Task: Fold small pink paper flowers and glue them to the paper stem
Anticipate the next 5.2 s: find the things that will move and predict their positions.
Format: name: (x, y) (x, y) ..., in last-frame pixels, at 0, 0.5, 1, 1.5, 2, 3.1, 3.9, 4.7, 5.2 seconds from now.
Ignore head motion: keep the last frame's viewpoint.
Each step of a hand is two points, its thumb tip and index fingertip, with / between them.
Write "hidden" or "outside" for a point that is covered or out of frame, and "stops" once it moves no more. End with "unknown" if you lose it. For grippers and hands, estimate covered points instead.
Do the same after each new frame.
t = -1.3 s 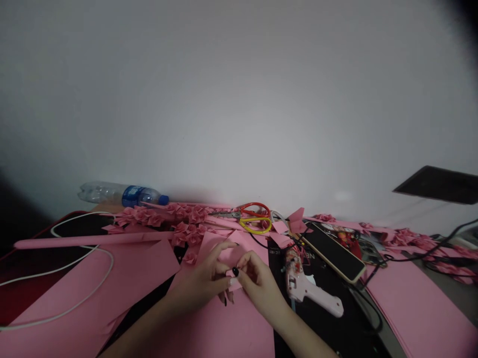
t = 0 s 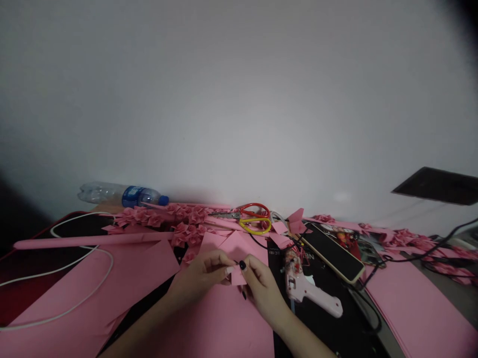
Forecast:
small folded pink paper flower: (238, 275) (235, 279) (236, 279) (236, 283) (235, 284) (235, 283) (234, 275) (236, 276) (237, 286)
left hand: (236, 268)/(234, 270) (240, 265)/(228, 287) (240, 269)/(228, 287) (242, 277)/(232, 284) (243, 288)/(229, 286) (239, 280)/(234, 292) (242, 268)/(235, 281) (244, 279)/(234, 291) (244, 289)/(233, 294)
right hand: (239, 261)/(245, 278) (237, 266)/(245, 284) (237, 266)/(244, 284) (237, 269)/(244, 284) (239, 265)/(242, 286) (233, 269)/(231, 272) (245, 264)/(227, 265) (240, 263)/(242, 277) (234, 270)/(248, 290)

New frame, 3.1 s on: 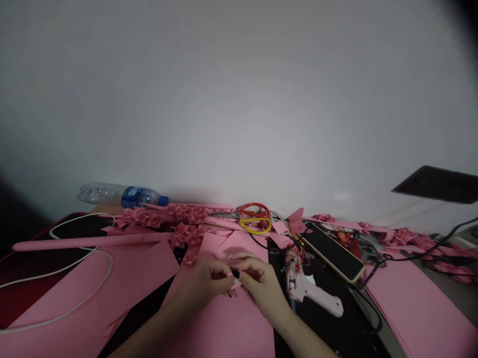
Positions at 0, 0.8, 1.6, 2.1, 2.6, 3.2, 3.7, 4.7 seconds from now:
small folded pink paper flower: (235, 283) (234, 275) (236, 277) (237, 287) (233, 269) (233, 270) (231, 271) (235, 275)
left hand: (239, 281)/(235, 293) (242, 269)/(235, 282) (244, 280)/(235, 292) (245, 290)/(234, 295) (237, 267)/(234, 275) (235, 268)/(233, 282) (232, 261)/(232, 281) (235, 272)/(231, 276)
right hand: (233, 270)/(231, 273) (245, 264)/(227, 266) (240, 264)/(242, 278) (234, 271)/(248, 291) (241, 261)/(243, 269) (237, 267)/(240, 275) (237, 267)/(241, 276) (239, 267)/(237, 282)

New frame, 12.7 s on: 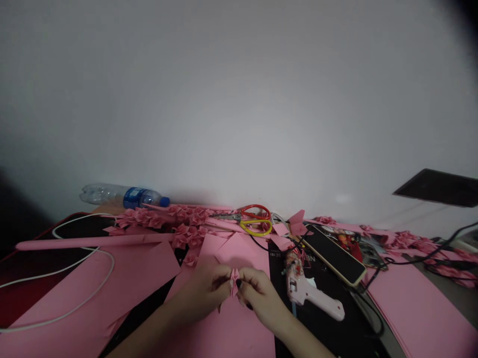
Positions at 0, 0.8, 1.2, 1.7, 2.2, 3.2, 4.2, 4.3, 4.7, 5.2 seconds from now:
left hand: (229, 288)/(229, 295) (238, 281)/(233, 293) (241, 279)/(234, 291) (243, 272)/(236, 288) (245, 285)/(233, 293) (244, 284)/(232, 299) (246, 287)/(231, 295) (245, 284)/(230, 294) (244, 270)/(233, 289) (238, 266)/(231, 286)
right hand: (240, 289)/(240, 296) (237, 276)/(238, 293) (236, 270)/(239, 289) (237, 272)/(242, 287) (232, 281)/(236, 297) (229, 291)/(218, 310) (231, 295)/(225, 311) (233, 293)/(224, 309) (233, 285)/(227, 303) (234, 275)/(238, 294)

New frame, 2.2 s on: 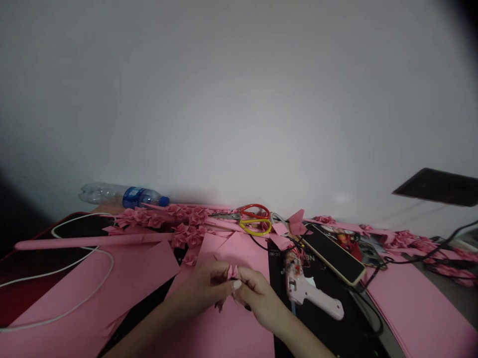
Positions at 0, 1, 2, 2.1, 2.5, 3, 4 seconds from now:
left hand: (244, 284)/(232, 292) (242, 283)/(231, 298) (245, 286)/(230, 295) (244, 283)/(229, 294) (243, 269)/(232, 288) (237, 265)/(230, 285) (234, 269)/(229, 285)
right hand: (231, 280)/(235, 296) (228, 290)/(217, 309) (230, 294)/(224, 310) (232, 292)/(223, 308) (231, 284)/(225, 302) (233, 274)/(237, 293) (239, 270)/(232, 274)

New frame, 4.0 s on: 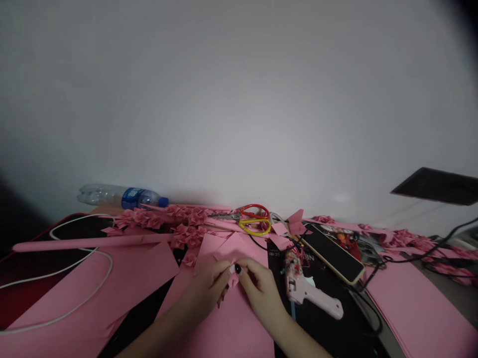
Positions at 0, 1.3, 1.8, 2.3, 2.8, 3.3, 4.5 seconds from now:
small folded pink paper flower: (234, 277) (234, 279) (232, 277) (232, 280) (233, 280) (234, 271) (240, 267)
left hand: (234, 269)/(229, 285) (240, 269)/(231, 290) (234, 260)/(221, 300) (235, 266)/(223, 285) (240, 268)/(225, 287) (233, 266)/(226, 285) (234, 268)/(240, 269)
right hand: (239, 270)/(232, 274) (239, 274)/(239, 295) (239, 277)/(240, 295) (236, 279)/(233, 298) (238, 277)/(238, 296) (240, 272)/(242, 288) (241, 261)/(244, 277)

